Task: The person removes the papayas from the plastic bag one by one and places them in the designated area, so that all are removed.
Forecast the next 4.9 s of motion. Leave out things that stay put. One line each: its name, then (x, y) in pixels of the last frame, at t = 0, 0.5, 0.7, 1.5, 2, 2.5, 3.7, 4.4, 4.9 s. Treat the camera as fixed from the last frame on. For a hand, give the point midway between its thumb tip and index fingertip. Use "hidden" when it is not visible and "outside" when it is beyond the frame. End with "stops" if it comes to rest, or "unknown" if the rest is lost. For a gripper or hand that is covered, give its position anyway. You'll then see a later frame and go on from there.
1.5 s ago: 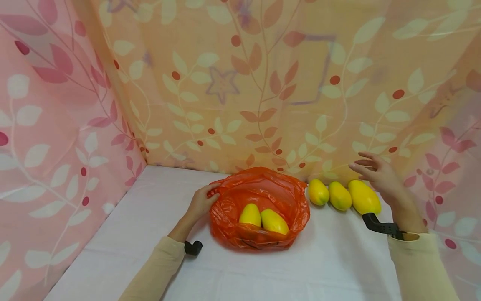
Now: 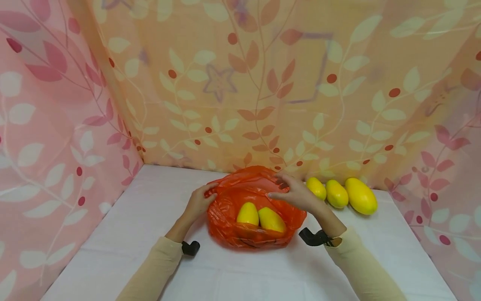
yellow papaya: (248, 217) (248, 217) (248, 217) (248, 217) (241, 215) (241, 214) (262, 193) (289, 186) (310, 188)
right hand: (269, 186) (252, 199) (249, 206) (241, 215) (234, 214) (234, 214) (258, 189) (286, 181) (307, 182)

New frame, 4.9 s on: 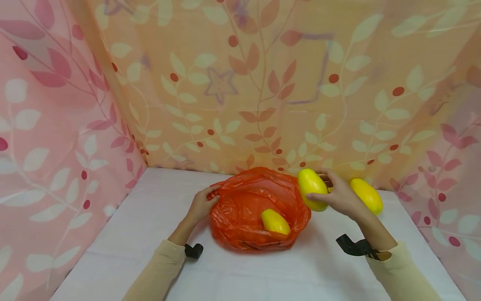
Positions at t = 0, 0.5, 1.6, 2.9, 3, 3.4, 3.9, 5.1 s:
yellow papaya: (313, 190) (326, 203) (336, 223) (340, 221) stops
right hand: (311, 184) (324, 196) (336, 216) (343, 212) (343, 211) (346, 208) (343, 193) (293, 190)

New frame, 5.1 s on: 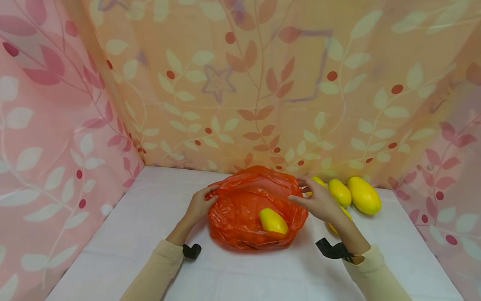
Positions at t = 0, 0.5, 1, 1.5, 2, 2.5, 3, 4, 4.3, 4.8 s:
yellow papaya: (274, 221) (274, 221) (272, 220) (272, 220) (270, 218) (271, 210) (282, 200) (337, 194) (350, 198) (362, 207)
right hand: (291, 189) (270, 205) (267, 215) (267, 220) (266, 219) (267, 204) (279, 193) (337, 187) (351, 190) (366, 200)

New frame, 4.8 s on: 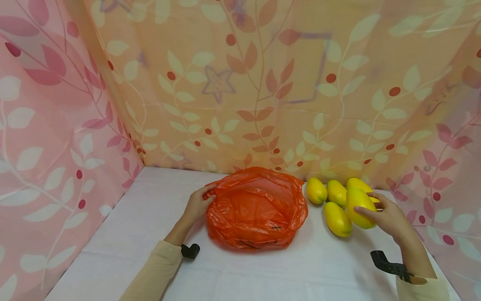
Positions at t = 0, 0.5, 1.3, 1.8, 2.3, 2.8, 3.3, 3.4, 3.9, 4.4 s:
yellow papaya: (361, 207) (368, 213) (369, 217) (368, 218) (366, 221) (364, 224) stops
right hand: (364, 201) (372, 205) (373, 209) (371, 211) (368, 212) (365, 216) stops

